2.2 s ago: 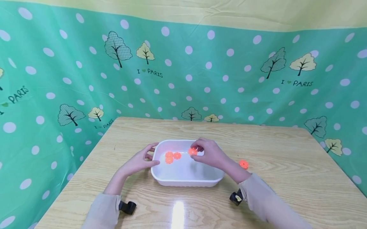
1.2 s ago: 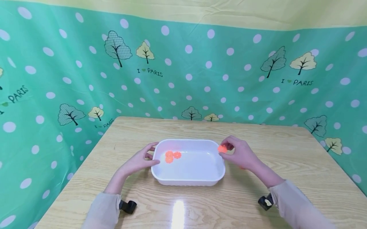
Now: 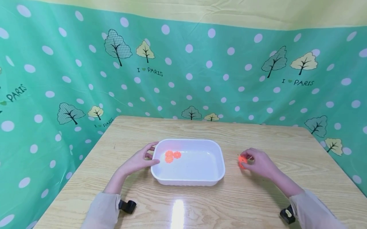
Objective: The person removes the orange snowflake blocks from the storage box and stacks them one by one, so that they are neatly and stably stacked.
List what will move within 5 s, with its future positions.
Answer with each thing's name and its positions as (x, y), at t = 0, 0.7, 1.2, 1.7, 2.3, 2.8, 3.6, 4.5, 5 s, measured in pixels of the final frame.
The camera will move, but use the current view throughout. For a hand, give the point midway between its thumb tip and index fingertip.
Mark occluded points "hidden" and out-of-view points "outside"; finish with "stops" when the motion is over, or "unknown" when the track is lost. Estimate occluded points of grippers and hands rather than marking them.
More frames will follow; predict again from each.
right hand: (240, 162) (242, 165) (239, 161) (218, 152) (190, 152) (174, 156) (166, 162) stops

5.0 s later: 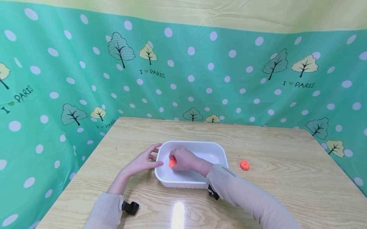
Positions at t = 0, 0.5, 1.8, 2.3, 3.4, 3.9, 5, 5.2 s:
orange snowflake block: (173, 163) (174, 157) (207, 149) (223, 151) (246, 161) stops
right hand: (169, 165) (170, 160) (203, 152) (219, 153) (244, 163) (243, 165) (215, 154) (203, 155)

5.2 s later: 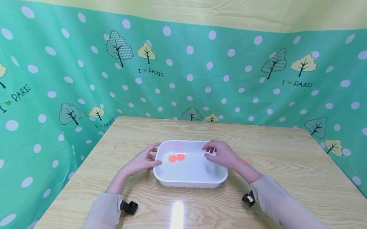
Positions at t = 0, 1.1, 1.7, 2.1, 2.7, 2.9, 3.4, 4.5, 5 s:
orange snowflake block: (181, 157) (181, 157) (183, 160) (185, 162) (187, 160) (188, 160) (189, 162) (200, 153) (215, 151)
right hand: (202, 154) (178, 163) (179, 164) (181, 164) (183, 164) (183, 163) (186, 163) (197, 155) (211, 154)

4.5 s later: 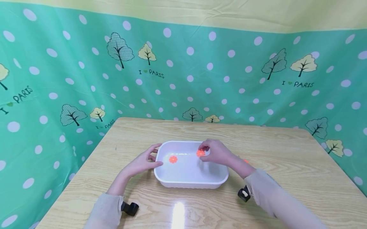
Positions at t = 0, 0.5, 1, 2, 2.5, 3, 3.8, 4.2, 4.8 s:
orange snowflake block: (201, 153) (215, 151) (230, 151) (244, 161) stops
right hand: (198, 156) (212, 154) (228, 153) (243, 164) (240, 160) (218, 152) (180, 159) (173, 162) (169, 165)

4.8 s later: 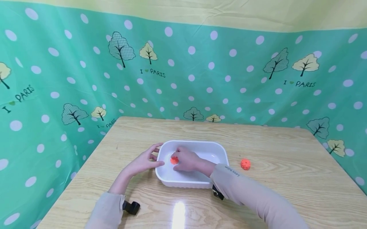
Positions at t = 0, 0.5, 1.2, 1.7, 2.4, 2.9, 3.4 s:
orange snowflake block: (174, 161) (176, 163) (179, 160) (187, 157) (210, 155) (225, 153) hidden
right hand: (170, 165) (172, 165) (176, 162) (184, 160) (206, 159) (222, 156) unknown

